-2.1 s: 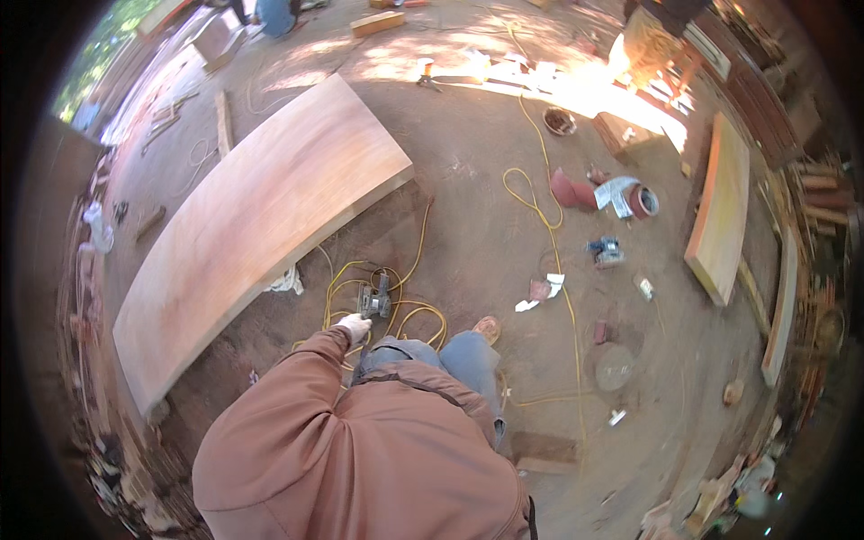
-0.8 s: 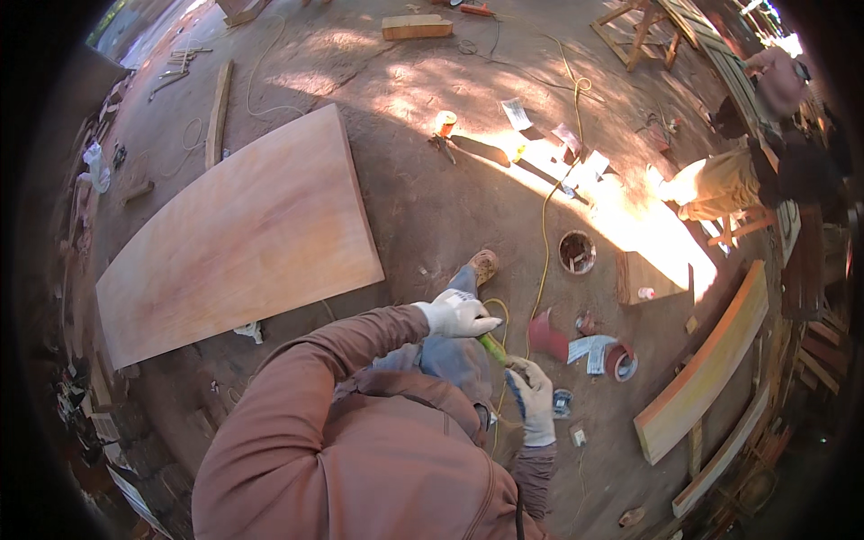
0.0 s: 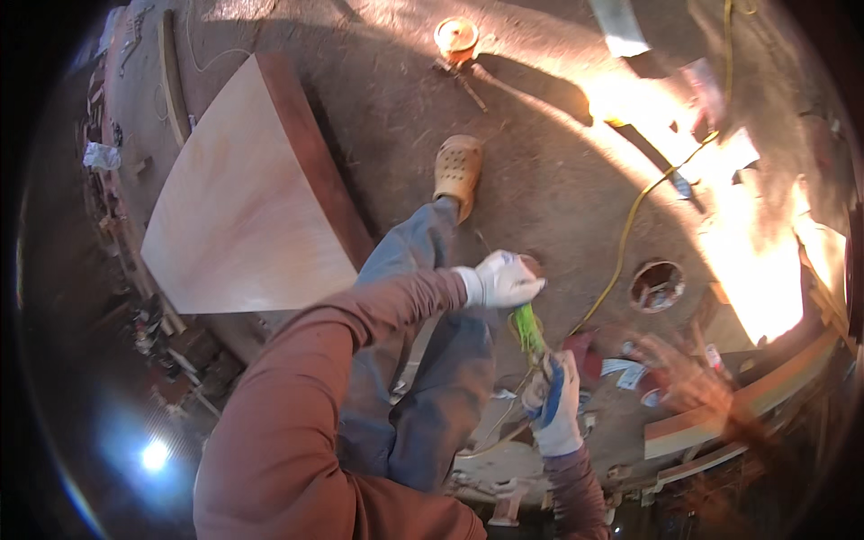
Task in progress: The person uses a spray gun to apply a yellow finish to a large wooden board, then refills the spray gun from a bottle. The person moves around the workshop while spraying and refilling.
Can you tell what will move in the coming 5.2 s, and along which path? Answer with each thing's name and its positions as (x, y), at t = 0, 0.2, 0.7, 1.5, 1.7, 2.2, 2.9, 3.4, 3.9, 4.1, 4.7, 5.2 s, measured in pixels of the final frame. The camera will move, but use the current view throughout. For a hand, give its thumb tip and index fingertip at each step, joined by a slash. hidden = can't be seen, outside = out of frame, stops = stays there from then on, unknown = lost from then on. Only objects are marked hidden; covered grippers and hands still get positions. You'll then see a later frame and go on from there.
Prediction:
stained metal spray gun with cup: (456, 47) (456, 47) (456, 47) (392, 115) (268, 282) outside outside (235, 520) (172, 463) (168, 449) (167, 428) (155, 406)
green air blow gun: (528, 328) (477, 239) (492, 210) (576, 221) hidden hidden hidden hidden hidden hidden hidden hidden
thin tan air hose: (506, 418) (497, 371) (513, 278) (544, 300) (527, 303) outside outside outside (196, 468) (193, 454) (192, 426) (175, 403)
left hand: (532, 299)/(511, 303) (480, 227)/(458, 242) (497, 187)/(481, 207) (457, 148)/(454, 134) (405, 294)/(384, 270) outside outside (254, 535)/(246, 533) (248, 458)/(247, 458) (248, 446)/(249, 443) (195, 420)/(193, 409) (178, 398)/(176, 388)
right hand: (548, 360)/(547, 371) (510, 273)/(510, 266) (526, 277)/(527, 280) (542, 310)/(551, 285) (523, 326)/(527, 289) outside/(306, 537) outside (268, 519)/(260, 508) (188, 458)/(184, 453) (184, 445)/(179, 440) (180, 425)/(176, 422) (165, 403)/(162, 399)

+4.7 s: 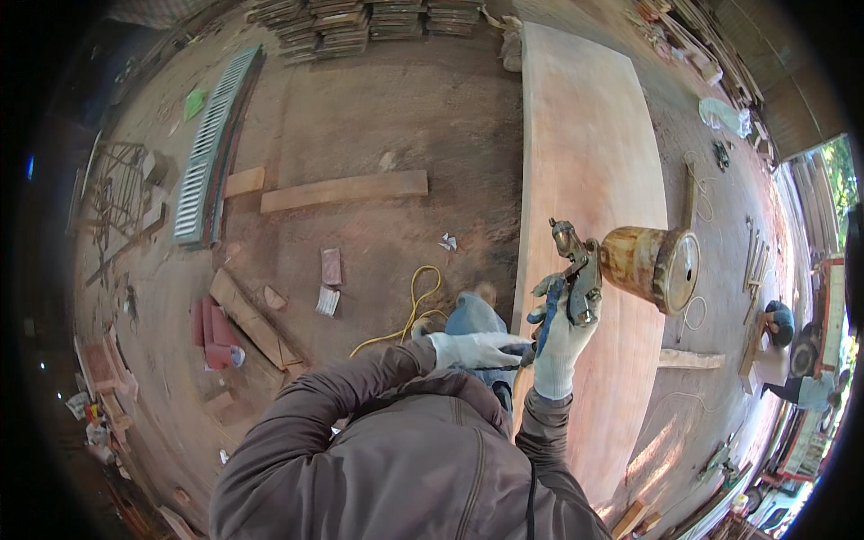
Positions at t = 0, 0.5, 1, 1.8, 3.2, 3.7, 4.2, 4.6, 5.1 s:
stained metal spray gun with cup: (621, 267) (618, 111) (611, 70) (650, 84) (695, 121) (649, 195) (616, 188) stops
thin tan air hose: (524, 362) (562, 183) (569, 117) (591, 81) (641, 110) (607, 169) hidden hidden hidden
left hand: (519, 365)/(531, 346) (555, 188)/(564, 191) (565, 124)/(572, 127) (594, 95)/(596, 103) (632, 127)/(633, 134) (555, 156)/(549, 162) (548, 179)/(549, 186) (546, 178)/(545, 185) (519, 186)/(512, 189)
right hand: (558, 285)/(576, 264) (580, 114)/(589, 105) (580, 77)/(586, 63) (613, 65)/(622, 67) (666, 102)/(671, 104) (620, 183)/(623, 193) (584, 178)/(586, 187) stops

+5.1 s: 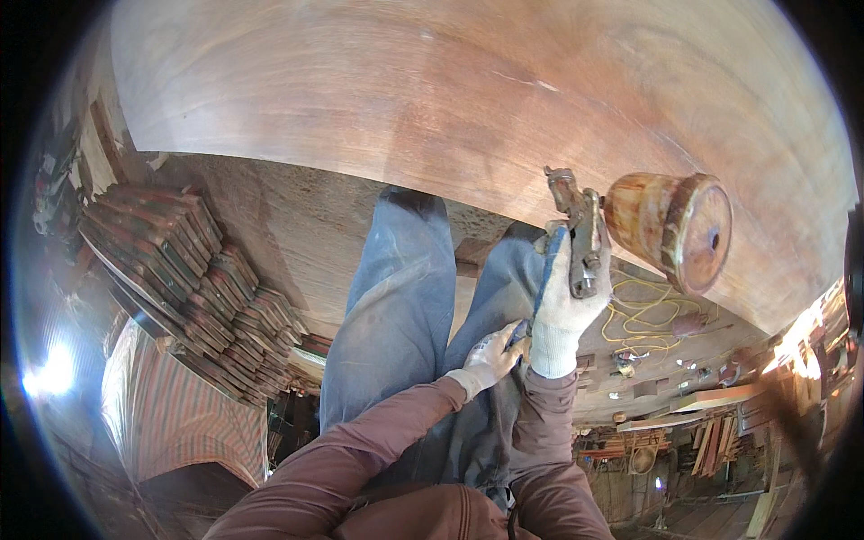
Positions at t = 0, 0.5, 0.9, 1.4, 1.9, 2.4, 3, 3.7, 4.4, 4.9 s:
stained metal spray gun with cup: (637, 229) (616, 205) (648, 234) (618, 213) (646, 247) (628, 234) (613, 217) (656, 255) (658, 265) (629, 249)
left hand: (521, 343)/(517, 320) (515, 363)/(515, 334) (512, 359)/(512, 332) (509, 362)/(512, 332) (510, 357)/(510, 327) (510, 356)/(510, 327) (505, 358)/(507, 329) (509, 355)/(508, 325) (508, 354)/(507, 326) (500, 357)/(505, 328)
right hand: (559, 236)/(585, 211) (534, 227)/(560, 199) (568, 236)/(595, 212) (527, 230)/(555, 202) (561, 249)/(589, 225) (552, 244)/(579, 217) (526, 241)/(551, 214) (575, 258)/(604, 235) (578, 262)/(605, 241) (546, 255)/(573, 229)

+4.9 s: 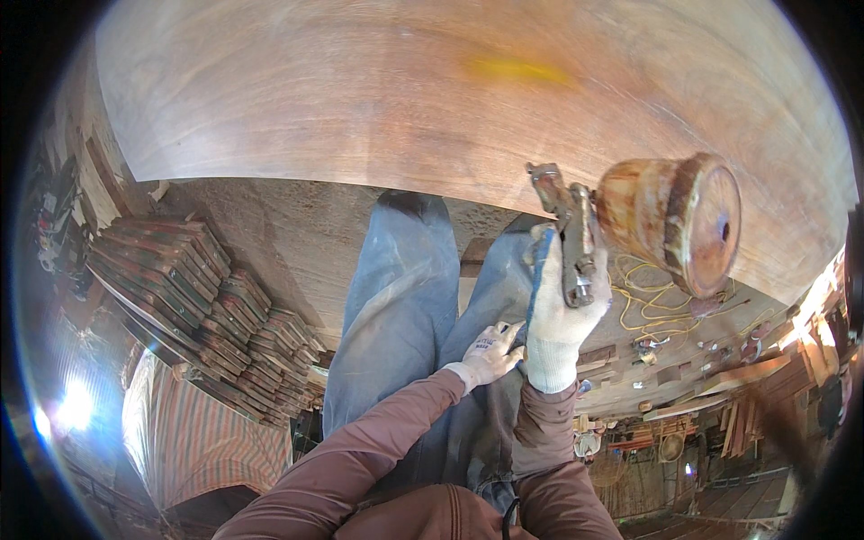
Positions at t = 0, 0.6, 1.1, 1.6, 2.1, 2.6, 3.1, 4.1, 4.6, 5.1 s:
stained metal spray gun with cup: (637, 223) (622, 197) (693, 248) (678, 234) (718, 271) (712, 256) (741, 292) (749, 290) (746, 282) (758, 300)
thin tan air hose: hidden hidden (569, 351) hidden hidden hidden (641, 349) hidden hidden (669, 375)
left hand: (518, 355)/(521, 325) (514, 351)/(514, 323) (519, 348)/(515, 320) (535, 378)/(524, 328) (539, 376)/(526, 325) (539, 375)/(526, 324) (540, 376)/(528, 323) (545, 376)/(530, 323) (556, 379)/(542, 324) (567, 379)/(561, 326)
right hand: (552, 239)/(577, 209) (540, 225)/(567, 192) (629, 244)/(640, 228) (603, 243)/(632, 218) (662, 260)/(676, 245) (650, 260)/(672, 238) (691, 273)/(709, 259) (707, 280)/(719, 264) (709, 279)/(718, 262) (728, 291)/(736, 277)

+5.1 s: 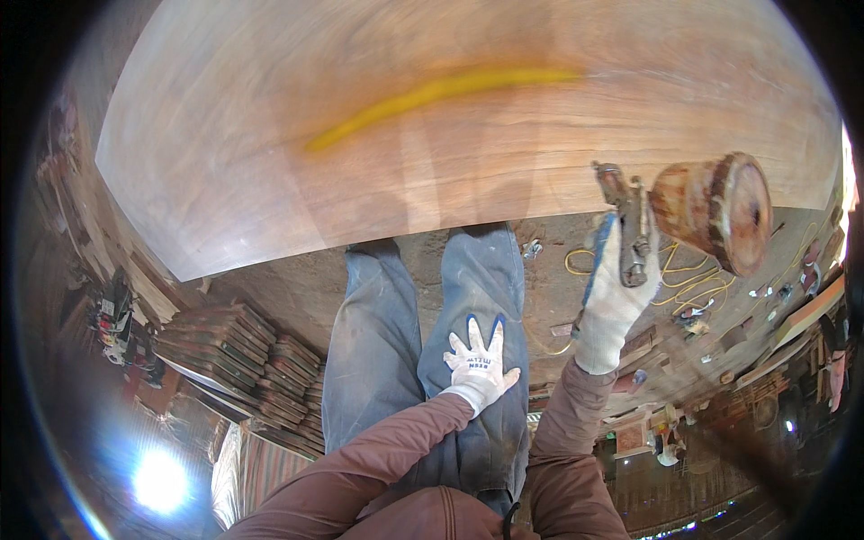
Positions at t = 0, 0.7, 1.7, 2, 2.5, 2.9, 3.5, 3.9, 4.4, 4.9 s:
stained metal spray gun with cup: (680, 213) (729, 213) (766, 226) (744, 196) (786, 208) (760, 199) (810, 330) (818, 234) (806, 194) (794, 195)
thin tan air hose: (551, 351) (600, 351) (622, 328) (628, 322) (639, 309) (638, 313) (667, 381) hidden hidden hidden
right hand: (610, 223)/(631, 199) (673, 215)/(682, 197) (715, 221)/(729, 199) (698, 215)/(707, 188) (745, 208)/(754, 192) (721, 215)/(729, 190) (771, 327)/(790, 304) (783, 248)/(795, 225) (781, 214)/(785, 190) (768, 221)/(773, 195)

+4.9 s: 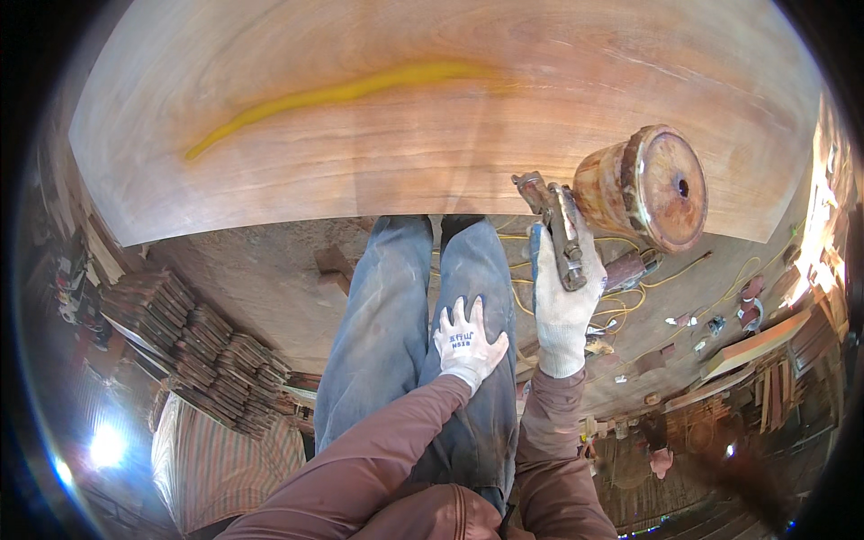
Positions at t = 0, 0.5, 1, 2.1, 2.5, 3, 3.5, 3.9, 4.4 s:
stained metal spray gun with cup: (613, 198) (670, 221) (603, 190) (672, 208) (699, 208) (706, 200) (710, 206) (725, 220) (733, 213)
thin tan air hose: hidden hidden hidden (555, 349) (569, 343) (576, 343) stops
right hand: (545, 233)/(564, 198) (603, 228)/(622, 204) (535, 229)/(553, 198) (610, 227)/(628, 199) (639, 214)/(660, 190) (653, 208)/(661, 188) (660, 217)/(668, 198) (671, 220)/(685, 203) (683, 212)/(688, 198)

